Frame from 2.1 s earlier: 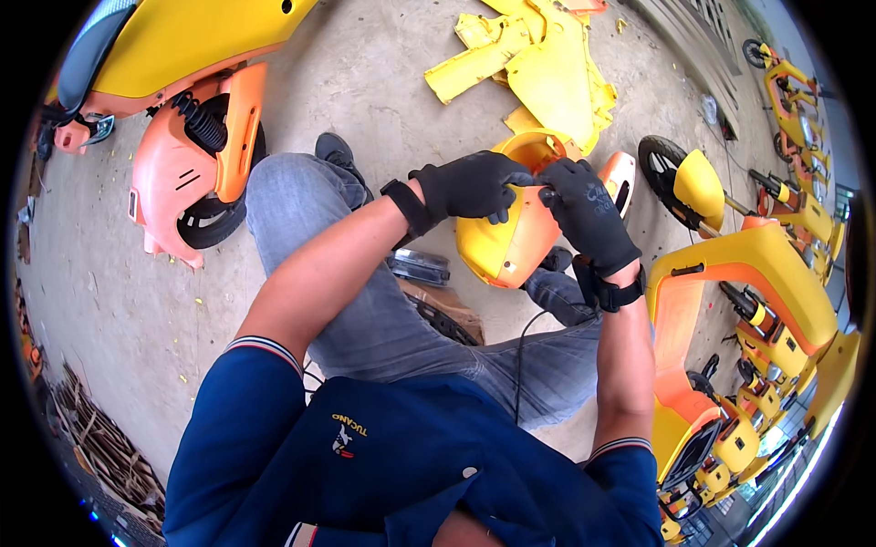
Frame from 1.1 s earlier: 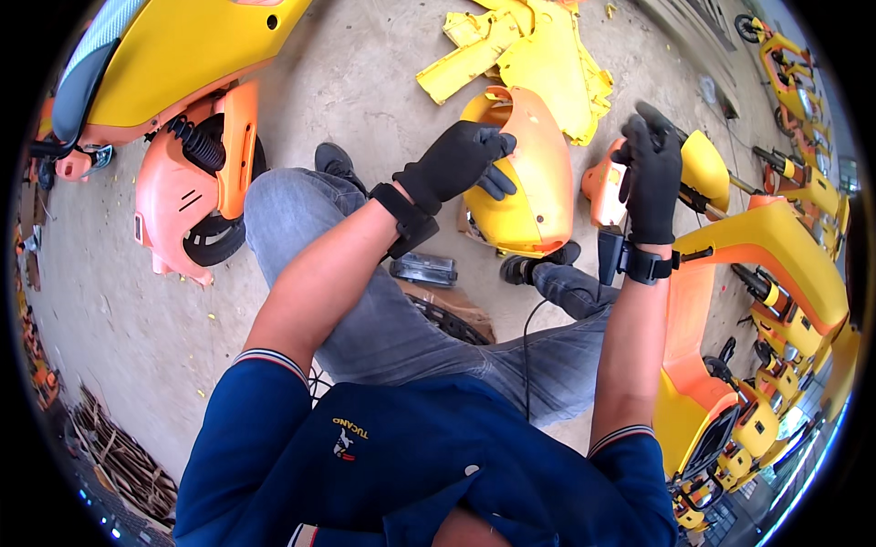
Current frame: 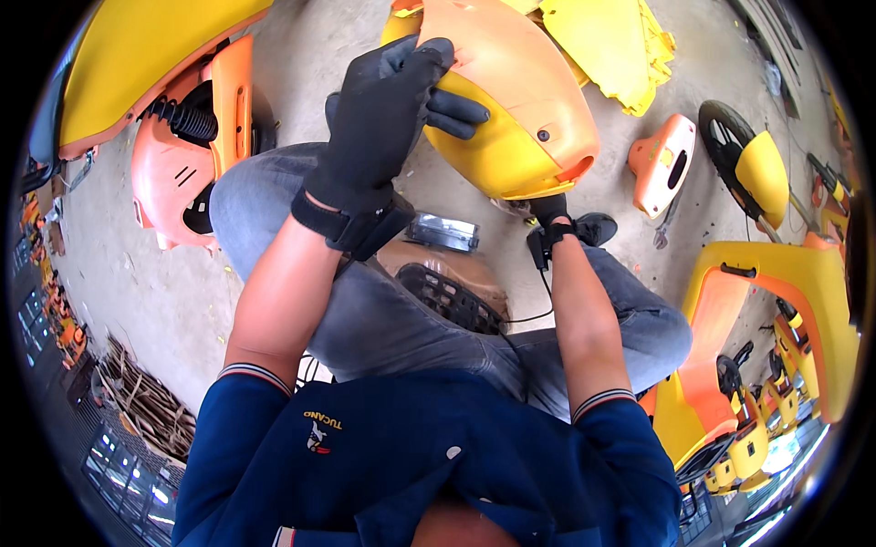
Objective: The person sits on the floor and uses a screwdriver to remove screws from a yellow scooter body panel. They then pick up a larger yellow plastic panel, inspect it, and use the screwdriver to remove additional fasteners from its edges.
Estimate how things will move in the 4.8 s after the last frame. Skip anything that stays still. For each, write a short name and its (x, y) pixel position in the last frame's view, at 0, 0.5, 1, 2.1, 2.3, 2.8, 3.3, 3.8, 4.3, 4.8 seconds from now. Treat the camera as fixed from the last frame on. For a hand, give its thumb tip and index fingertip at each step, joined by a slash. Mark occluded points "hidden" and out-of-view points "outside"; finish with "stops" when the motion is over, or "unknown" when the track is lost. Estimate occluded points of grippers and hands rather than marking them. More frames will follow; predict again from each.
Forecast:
yellow and orange plastic scooter cover: (500, 93) (477, 66) (475, 52) (528, 133) (536, 144) (539, 157) stops
small black-handled screwdriver: hidden hidden hidden (636, 182) (605, 149) (593, 136) (595, 138) (597, 142) hidden hidden
left hand: (444, 45)/(460, 58) (408, 29)/(415, 32) (384, 22)/(406, 24) (526, 91)/(533, 100) (534, 107)/(546, 113) (535, 110)/(550, 127) (542, 118)/(558, 128) (545, 123)/(560, 131) (545, 125)/(556, 138) (541, 125)/(553, 140)
right hand: (520, 182)/(530, 162) (504, 183)/(516, 165) (505, 180)/(518, 165) (598, 173)/(597, 159) (569, 153)/(570, 139) (558, 147)/(560, 131) (560, 152)/(564, 139) (558, 148)/(568, 139) (557, 143)/(570, 146) (552, 143)/(565, 146)

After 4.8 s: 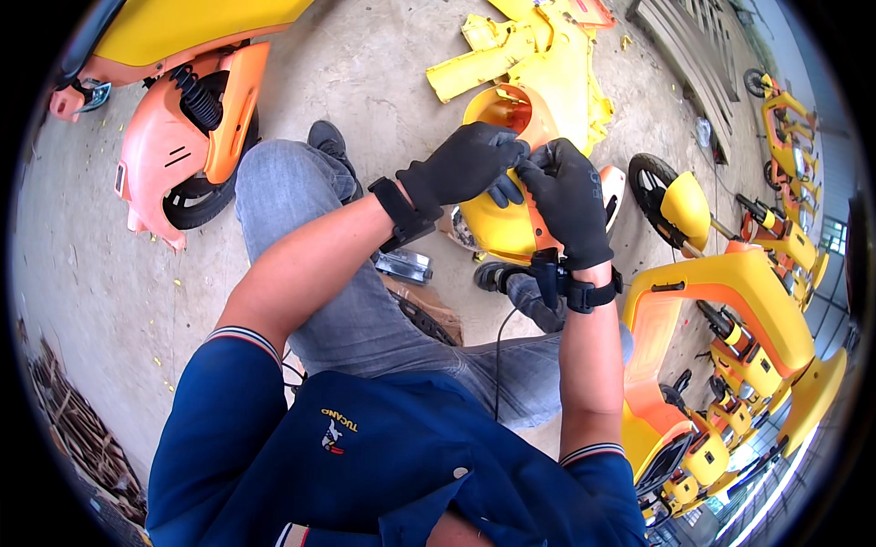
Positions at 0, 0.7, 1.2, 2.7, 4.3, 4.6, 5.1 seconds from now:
yellow and orange plastic scooter cover: (513, 176) (513, 175) (510, 173) (519, 147) (530, 160) (529, 164) (522, 165)
left hand: (522, 150)/(527, 163) (521, 143)/(522, 152) (519, 140)/(521, 149) (507, 117)/(511, 122) (523, 147)/(523, 148) stops
right hand: (526, 165)/(534, 168) (547, 175)/(549, 156) (545, 182)/(549, 164) (564, 198)/(549, 204) (572, 223)/(564, 206) (575, 219)/(566, 221) (592, 223)/(592, 228)

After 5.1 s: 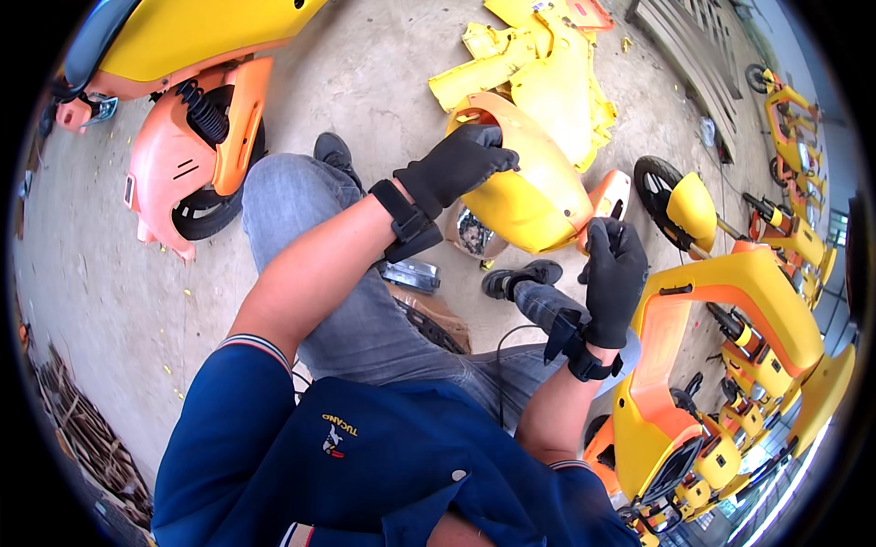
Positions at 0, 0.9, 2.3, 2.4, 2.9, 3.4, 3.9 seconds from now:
yellow and orange plastic scooter cover: (523, 172) (503, 161) (476, 109) (477, 107) (482, 102) (485, 101) (494, 110)
left hand: (517, 156)/(520, 157) (495, 134)/(492, 140) (452, 97)/(454, 100) (453, 96)/(454, 101) (452, 95)/(447, 93) (465, 98)/(465, 99) (475, 113)/(477, 109)
right hand: (594, 228)/(595, 233) (556, 211)/(556, 209) (462, 242)/(468, 239) (461, 237)/(466, 232) (458, 227)/(467, 221) (467, 230)/(473, 221) (502, 225)/(504, 229)

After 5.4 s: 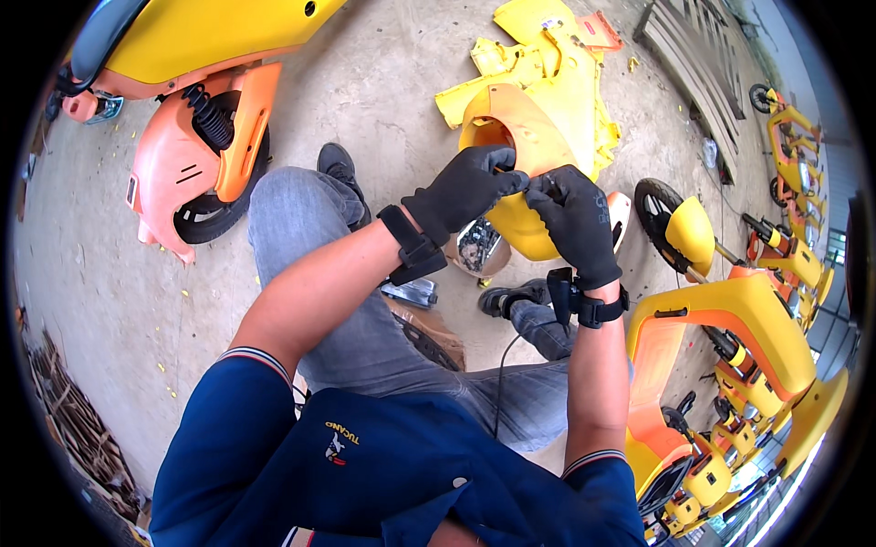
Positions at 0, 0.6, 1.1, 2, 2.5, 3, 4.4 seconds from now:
yellow and orange plastic scooter cover: (520, 167) (519, 168) (516, 171) (509, 179) (509, 183) (516, 181) (506, 182)
small black-handled screwdriver: hidden hidden (554, 182) (560, 188) (551, 205) (545, 198) (534, 192)
right hand: (535, 197)/(539, 195) (533, 192)/(548, 184) (531, 190)/(540, 193) (547, 199)/(549, 180) (550, 215)/(560, 196) (541, 208)/(550, 189) (539, 205)/(545, 185)

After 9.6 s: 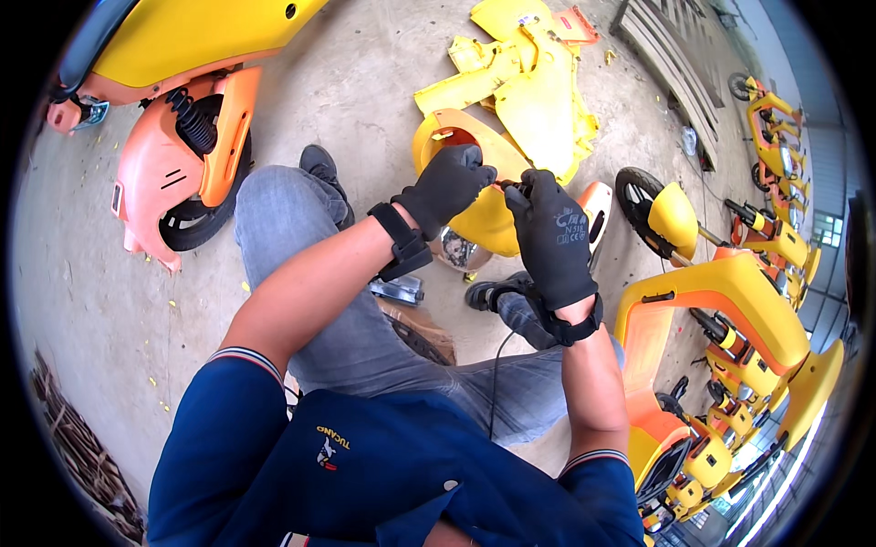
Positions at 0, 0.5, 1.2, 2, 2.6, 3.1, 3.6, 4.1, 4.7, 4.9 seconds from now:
yellow and orange plastic scooter cover: (478, 181) (477, 181) (483, 173) (507, 178) (506, 187) (507, 222) (528, 245) (639, 246) (627, 250) (611, 257)
small black-handled screwdriver: (511, 186) (509, 186) (562, 169) (553, 281) hidden hidden hidden hidden hidden hidden
left hand: (495, 173)/(485, 181) (495, 172)/(483, 181) (484, 164)/(480, 168) (493, 168)/(495, 162) (487, 179)/(491, 166) (491, 208)/(476, 206) (482, 203)/(484, 198) (486, 206)/(487, 200) stops
right hand: (517, 202)/(525, 182) (518, 201)/(524, 182) (574, 183)/(578, 173) (570, 260)/(549, 264) (546, 258)/(527, 258) (536, 266)/(527, 268) (549, 267)/(550, 274) (652, 266)/(660, 264) (633, 268)/(636, 267) (612, 281)/(618, 278)

